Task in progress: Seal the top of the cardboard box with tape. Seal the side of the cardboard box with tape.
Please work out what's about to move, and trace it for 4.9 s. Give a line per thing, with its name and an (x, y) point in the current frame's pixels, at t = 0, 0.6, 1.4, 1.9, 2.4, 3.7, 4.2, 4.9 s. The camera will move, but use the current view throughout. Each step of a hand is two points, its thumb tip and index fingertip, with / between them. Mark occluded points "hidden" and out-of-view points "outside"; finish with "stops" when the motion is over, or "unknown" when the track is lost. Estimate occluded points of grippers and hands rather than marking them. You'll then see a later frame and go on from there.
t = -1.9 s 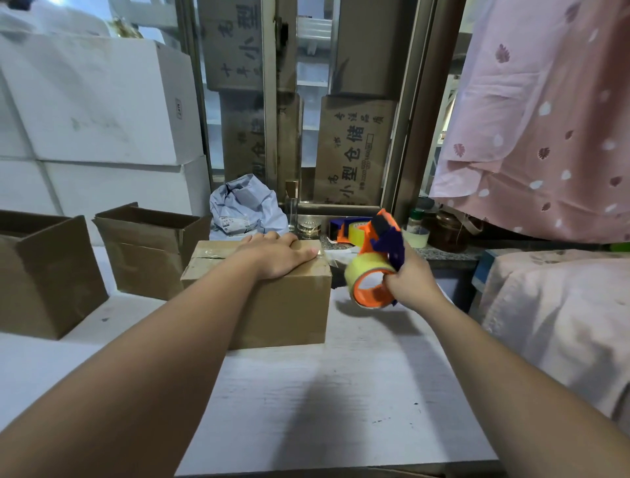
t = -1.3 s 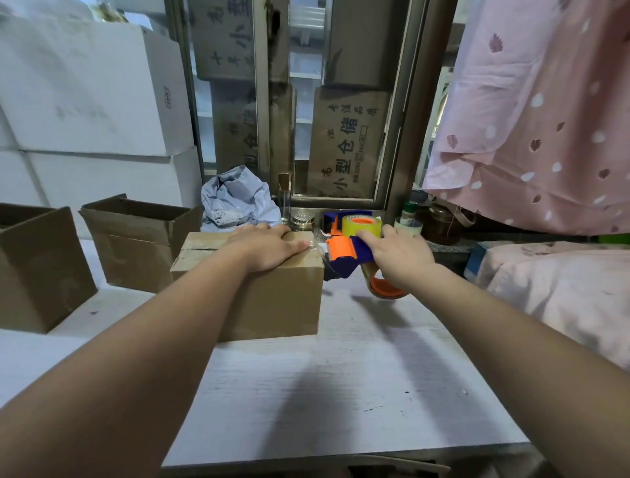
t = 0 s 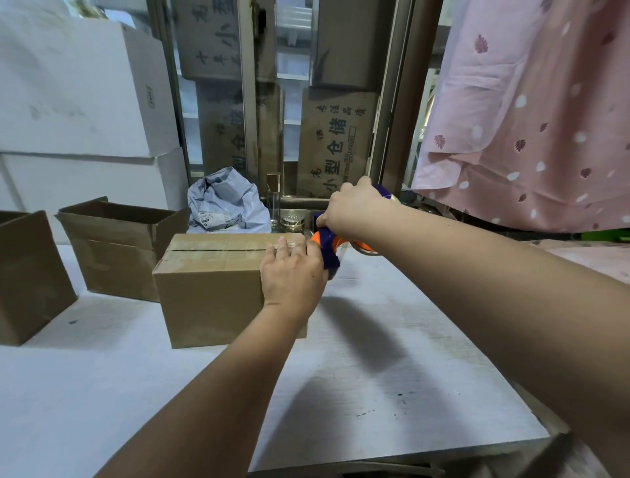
closed brown cardboard box: (231, 288) (229, 282) (229, 274) (228, 276) (232, 277) (252, 302) (261, 296) (268, 302)
orange and blue tape dispenser: (333, 246) (334, 243) (332, 241) (337, 249) (343, 254) (380, 300) (385, 303) (400, 297)
left hand: (317, 273)/(300, 253) (323, 277)/(300, 261) (327, 253)/(303, 256) (324, 277)/(301, 267) (333, 269)/(311, 259) (325, 294)/(323, 240) (325, 288)/(313, 275) (312, 252)/(305, 242)
right hand: (343, 233)/(324, 216) (342, 224)/(326, 214) (335, 219)/(327, 204) (332, 226)/(331, 212) (344, 240)/(343, 221) (397, 289)/(372, 287) (394, 306)/(374, 310) (385, 316)/(375, 322)

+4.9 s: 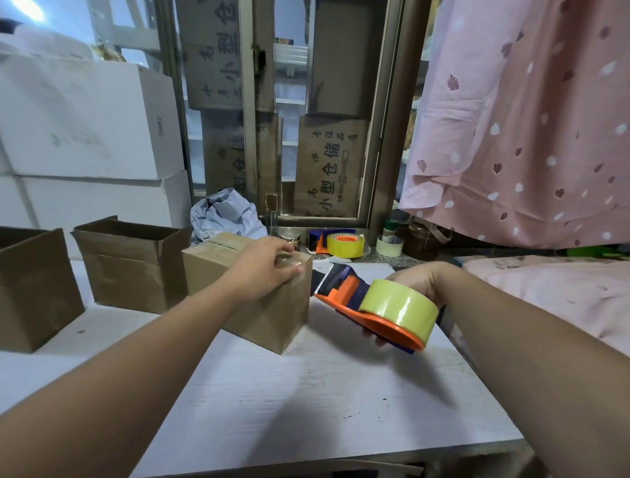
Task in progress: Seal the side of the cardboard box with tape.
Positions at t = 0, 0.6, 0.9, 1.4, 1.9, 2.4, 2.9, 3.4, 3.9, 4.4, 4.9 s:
closed brown cardboard box: (260, 307) (278, 293) (256, 291) stops
orange and blue tape dispenser: (382, 306) (339, 238) (319, 214) (298, 213) (292, 224) (307, 230) (296, 223) (297, 228) (277, 222) (282, 221) (296, 238)
left hand: (303, 266)/(297, 257) (271, 237)/(285, 227) (319, 209)/(292, 212) (265, 232)/(268, 224) (249, 230)/(254, 228) (251, 225)/(262, 240) (237, 227)/(247, 244) (238, 234)/(246, 246) (209, 245)/(221, 246) (212, 241)/(221, 254) (214, 239)/(219, 258)
right hand: (368, 324)/(360, 330) (345, 244)/(335, 236) (330, 226)/(330, 187) (312, 234)/(318, 183) (316, 239)/(307, 194) (319, 250)/(322, 201) (309, 238)/(311, 199) (299, 248)/(313, 226) (276, 228)/(287, 210) (298, 230)/(289, 191) (317, 242)/(300, 203)

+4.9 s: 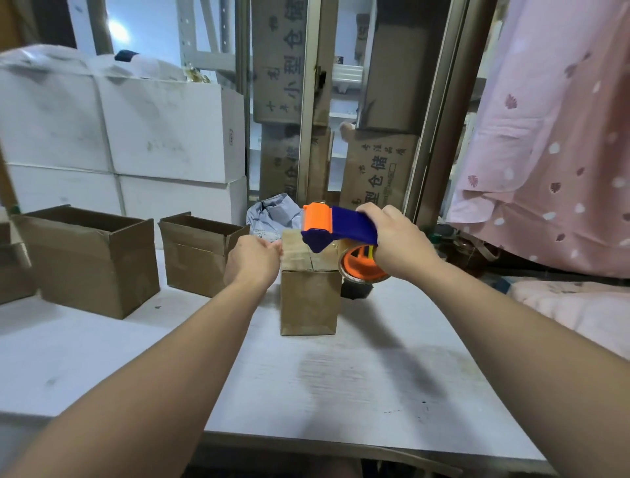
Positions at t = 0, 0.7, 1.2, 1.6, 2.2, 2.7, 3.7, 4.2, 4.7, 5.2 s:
orange and blue tape dispenser: (349, 240) (346, 244) (344, 244) (343, 245) (343, 245) (343, 244) (364, 234) (366, 234) (364, 234) (375, 255)
left hand: (277, 236)/(279, 253) (273, 255)/(269, 263) (275, 264)/(276, 277) (280, 269)/(274, 276) (270, 281)/(270, 254) (314, 273)/(277, 237) (313, 271)/(292, 244) (308, 272)/(299, 243) (308, 278)/(301, 260) (308, 278)/(301, 263)
right hand: (368, 246)/(355, 209) (366, 246)/(348, 213) (363, 243)/(346, 208) (360, 242)/(345, 210) (361, 242)/(344, 212) (360, 244)/(345, 212) (371, 255)/(371, 230) (379, 250)/(370, 220) (377, 246)/(368, 225) (396, 265)/(381, 242)

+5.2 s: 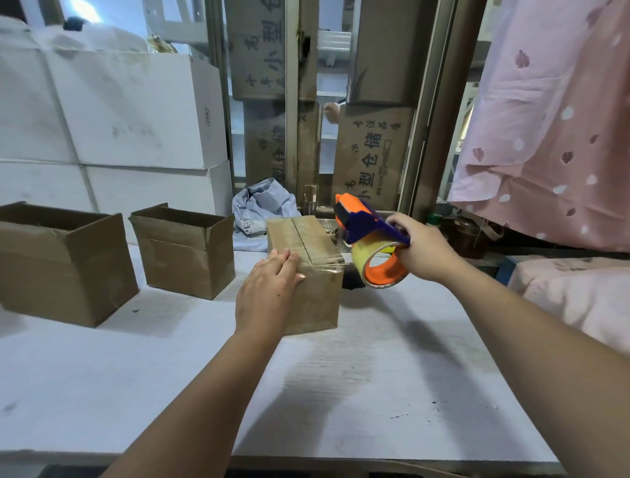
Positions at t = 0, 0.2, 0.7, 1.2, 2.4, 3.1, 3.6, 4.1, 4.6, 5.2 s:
closed brown cardboard box: (312, 278) (311, 277) (309, 274) (307, 274) (305, 267) (299, 270) (299, 269) (300, 269) (295, 262) (275, 265)
orange and blue tape dispenser: (373, 242) (374, 250) (374, 239) (373, 235) (357, 265) (345, 230) (354, 249) (352, 260) (349, 264) (342, 267)
left hand: (299, 272)/(291, 255) (299, 273)/(293, 253) (296, 278)/(287, 254) (296, 277)/(286, 249) (281, 282)/(287, 243) (280, 277)/(281, 252) (283, 281)/(283, 253) (289, 272)/(297, 233) (319, 262)/(310, 245) (317, 259)/(304, 246)
right hand: (397, 252)/(380, 227) (397, 265)/(376, 236) (401, 251)/(381, 222) (394, 244)/(378, 215) (361, 291)/(363, 262) (369, 238)/(367, 205) (375, 274)/(366, 241) (362, 289)/(362, 259) (350, 289)/(364, 246) (340, 286)/(346, 253)

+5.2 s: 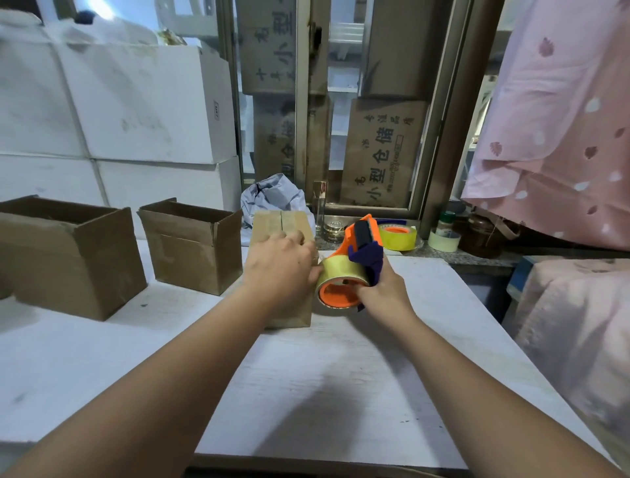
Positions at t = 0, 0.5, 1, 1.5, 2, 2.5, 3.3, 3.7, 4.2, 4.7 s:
closed brown cardboard box: (282, 261) (279, 264) (277, 265) (278, 265) (278, 267) (276, 267) (269, 266) (273, 266) (276, 255) (279, 254)
orange and blue tape dispenser: (351, 264) (346, 242) (352, 245) (353, 267) (364, 278) (357, 263) (363, 278) (373, 294) (381, 327) (402, 332)
left hand: (325, 255)/(312, 243) (315, 270)/(305, 239) (313, 268)/(300, 228) (313, 268)/(301, 229) (313, 268)/(303, 231) (326, 288)/(321, 222) (341, 296)/(317, 281) (348, 317)/(327, 278) (340, 318)/(316, 290) (337, 299)/(307, 289)
right hand: (349, 284)/(355, 250) (367, 250)/(354, 226) (373, 264)/(361, 236) (358, 293)/(356, 260) (387, 289)/(372, 259) (373, 239)/(356, 228) (373, 261)/(359, 252) (377, 273)/(368, 274) (401, 325)/(381, 322) (417, 340)/(402, 345)

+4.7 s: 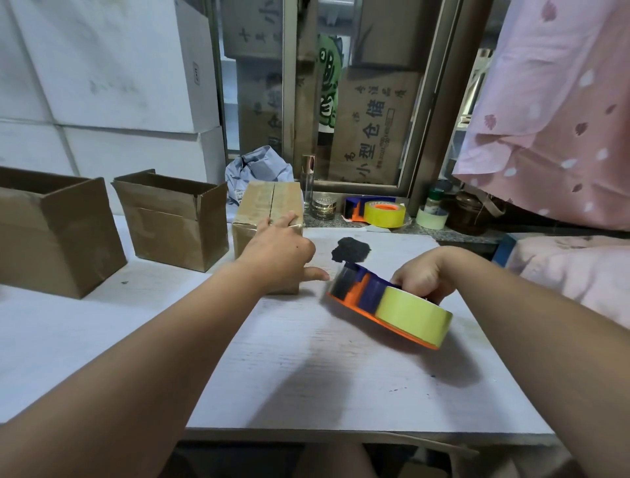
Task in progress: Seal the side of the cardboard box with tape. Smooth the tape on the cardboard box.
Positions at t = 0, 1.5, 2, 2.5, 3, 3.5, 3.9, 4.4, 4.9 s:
closed brown cardboard box: (268, 229) (271, 238) (276, 238) (273, 236) (269, 240) stops
orange and blue tape dispenser: (392, 306) (373, 272) stops
left hand: (328, 274)/(296, 265) (216, 221)/(220, 207) (244, 261)/(241, 218) (231, 258)/(234, 220) (232, 232)/(232, 213) (235, 231)/(237, 206) (248, 233)/(247, 219) (246, 236)/(243, 223) (261, 200)/(260, 223)
right hand: (406, 313)/(391, 319) (332, 214)/(321, 201) (310, 251)/(310, 216) (313, 257)/(312, 220) (307, 222)/(294, 212) (303, 235)/(297, 214) (299, 238)/(297, 218) (286, 237)/(293, 220) (286, 212)/(291, 224)

